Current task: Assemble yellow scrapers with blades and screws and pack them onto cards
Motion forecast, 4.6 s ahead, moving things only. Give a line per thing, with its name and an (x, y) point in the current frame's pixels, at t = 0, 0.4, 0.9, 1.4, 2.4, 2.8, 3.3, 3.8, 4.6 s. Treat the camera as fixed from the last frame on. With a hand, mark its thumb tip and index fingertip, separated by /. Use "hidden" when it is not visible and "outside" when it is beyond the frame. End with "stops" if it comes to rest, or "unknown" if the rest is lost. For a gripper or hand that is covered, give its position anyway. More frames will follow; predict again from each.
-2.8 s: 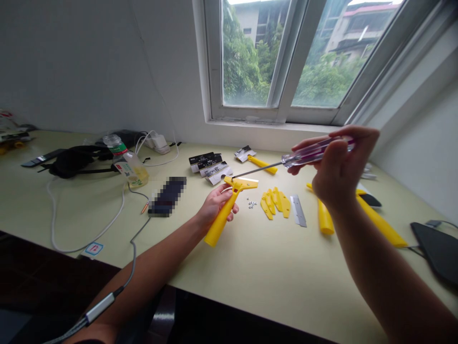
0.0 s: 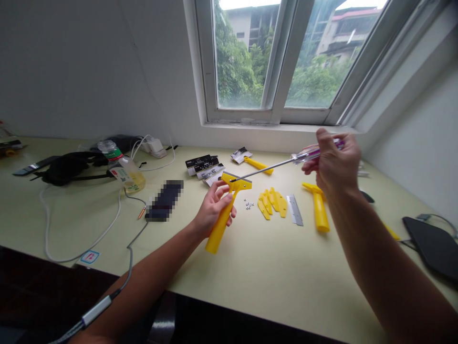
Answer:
yellow scraper with blade: (223, 215) (223, 214) (223, 214) (223, 216) (221, 210) (219, 208) (217, 207) (216, 206) (214, 203)
purple-handled screwdriver: (299, 158) (303, 158) (303, 160) (292, 186) (294, 160) (289, 170) (286, 174) (286, 160) (284, 155)
left hand: (234, 193)/(230, 185) (234, 194)/(230, 186) (234, 194)/(230, 186) (234, 196)/(231, 188) (230, 192)/(224, 183) (229, 190)/(223, 183) (227, 188)/(220, 180) (226, 187)/(219, 179) (221, 183)/(215, 175)
right hand: (325, 128)/(330, 138) (336, 128)/(348, 132) (336, 133)/(350, 135) (300, 181)/(318, 181) (309, 162)/(307, 141) (303, 179)/(305, 164) (307, 188)/(295, 174) (311, 164)/(314, 151) (302, 157)/(304, 134)

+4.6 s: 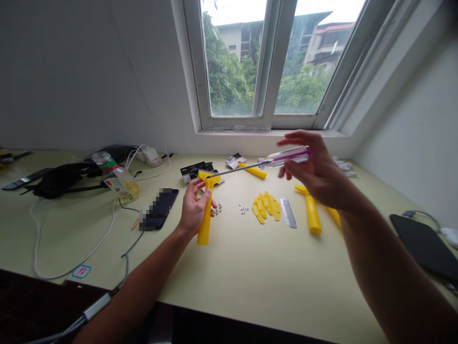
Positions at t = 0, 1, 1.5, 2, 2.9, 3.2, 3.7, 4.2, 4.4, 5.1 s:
yellow scraper with blade: (207, 209) (203, 207) (207, 211) (206, 210) (206, 209) (210, 213) (210, 208) (191, 198) (189, 199) (180, 184)
purple-handled screwdriver: (270, 161) (262, 165) (267, 165) (265, 165) (287, 168) (276, 177) stops
black and white packaging card: (204, 180) (204, 180) (204, 180) (204, 180) (204, 180) (204, 180) (204, 180) (206, 180) (202, 182) (209, 203)
left hand: (213, 190)/(207, 182) (210, 188)/(204, 181) (214, 190)/(208, 184) (212, 189)/(206, 184) (207, 189)/(206, 180) (215, 192)/(215, 181) (218, 193)/(212, 185) (194, 180)/(184, 178) (188, 178)/(182, 178) (172, 177)/(168, 174)
right hand: (285, 162)/(286, 141) (277, 162)/(281, 147) (278, 160)/(282, 147) (272, 167)/(278, 148) (287, 167)/(291, 165) (280, 182)/(276, 181) (270, 182)/(267, 183) (202, 188)/(217, 168) (201, 192)/(212, 168) (211, 224)/(219, 183)

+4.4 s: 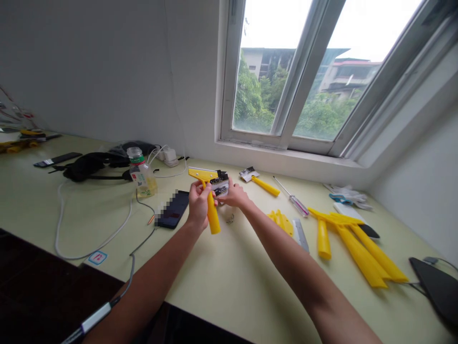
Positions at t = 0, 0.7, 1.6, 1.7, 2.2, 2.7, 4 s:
yellow scraper with blade: (210, 203) (204, 187) (210, 182) (217, 189) (229, 195) (230, 204) (256, 235)
black and white packaging card: (221, 188) (243, 210) (257, 207) (259, 209) (273, 216) (262, 224) (264, 202)
left hand: (213, 183)/(206, 182) (199, 179)/(196, 176) (215, 184)/(211, 175) (220, 186)/(217, 179) (233, 197)/(233, 186) (234, 202)/(235, 192) (243, 209)/(240, 186)
right hand: (216, 197)/(229, 176) (231, 231)/(243, 193) (237, 233)/(251, 195) (236, 234)/(252, 196) (258, 215)/(259, 188) (258, 219)/(258, 212) (264, 205)/(268, 185)

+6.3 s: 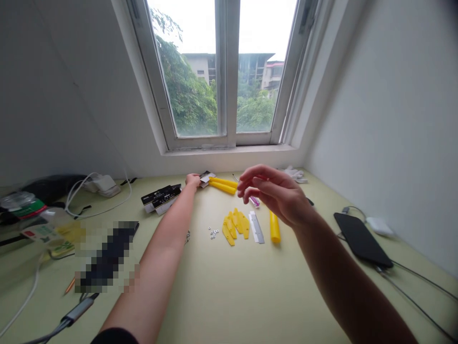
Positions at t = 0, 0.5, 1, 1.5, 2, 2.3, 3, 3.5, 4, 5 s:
yellow scraper handle: (305, 220) (305, 220) (295, 220) (169, 269) (176, 268) (183, 268) (197, 279) (195, 285) (173, 317) (134, 289)
metal scraper blade: (256, 227) (256, 227) (256, 227) (257, 227) (258, 227) (258, 229) (233, 218) (226, 223) (208, 240) (175, 218)
left hand: (200, 169)/(198, 169) (204, 183)/(205, 182) (194, 226)/(199, 226) (204, 227)/(221, 227) (204, 233)/(213, 227) (205, 234)/(214, 227) (216, 249)/(225, 243) (218, 253)/(224, 249) (214, 248)/(217, 246) (178, 215)/(177, 226)
right hand: (256, 180)/(245, 179) (271, 197)/(270, 196) (290, 215)/(291, 211) (212, 230)/(218, 225) (260, 233)/(255, 215) (260, 231)/(258, 215) (228, 215)/(224, 205) (220, 218)/(214, 209) (207, 237)/(201, 226) (228, 225)/(223, 222)

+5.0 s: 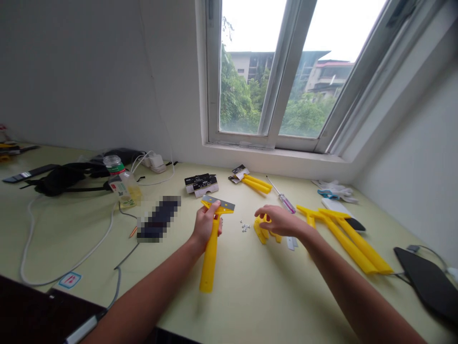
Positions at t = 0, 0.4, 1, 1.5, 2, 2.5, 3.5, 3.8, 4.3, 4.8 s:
yellow scraper handle: (211, 246) (219, 257) (225, 265) (224, 265) (224, 267) (224, 267) (224, 269) (224, 269) (225, 272) (225, 268)
metal scraper blade: (218, 203) (230, 213) (240, 222) (241, 225) (245, 230) (246, 231) (247, 236) (244, 226) (246, 227) (249, 227)
yellow plastic clamp plate: (274, 229) (277, 225) (275, 224) (274, 220) (266, 207) (262, 217) (248, 226) (245, 232) stops
left hand: (222, 200)/(219, 210) (232, 209)/(230, 222) (241, 218)/(238, 232) (244, 220)/(240, 233) (248, 225)/(244, 239) (247, 225)/(244, 239) (228, 214)/(241, 237) (227, 214)/(241, 234) (244, 225)/(239, 240) (252, 232)/(245, 235)
right hand: (262, 223)/(256, 219) (280, 238)/(267, 212) (274, 225)/(270, 218) (272, 219)/(273, 215) (266, 210)/(271, 213) (262, 218)/(256, 211) (249, 224)/(246, 221) (246, 229)/(245, 229) (246, 225)/(245, 225) (251, 226)/(249, 230)

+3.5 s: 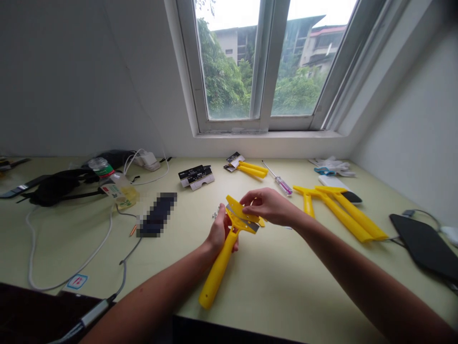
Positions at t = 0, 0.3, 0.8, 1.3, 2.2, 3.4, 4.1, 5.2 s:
yellow scraper handle: (223, 254) (223, 254) (223, 257) (221, 253) (197, 223) (210, 228) (208, 238) (211, 237)
metal scraper blade: (244, 221) (240, 212) (241, 213) (244, 212) (204, 183) (225, 190) (234, 199) (231, 199)
yellow plastic clamp plate: (242, 211) (240, 218) (240, 220) (242, 218) (203, 188) (222, 197) (230, 205) (228, 205)
left hand: (223, 203)/(238, 223) (221, 202)/(238, 220) (239, 211)/(235, 226) (245, 217)/(240, 221) (205, 185)/(203, 190) (220, 195)/(222, 199) (229, 202)/(230, 205) (230, 202)/(230, 204)
right hand: (243, 210)/(241, 207) (241, 215)/(240, 215) (240, 210)/(240, 211) (245, 211)/(244, 215) (240, 204)/(235, 206) (242, 210)/(240, 213) (244, 192)/(240, 198) (233, 200)/(231, 203)

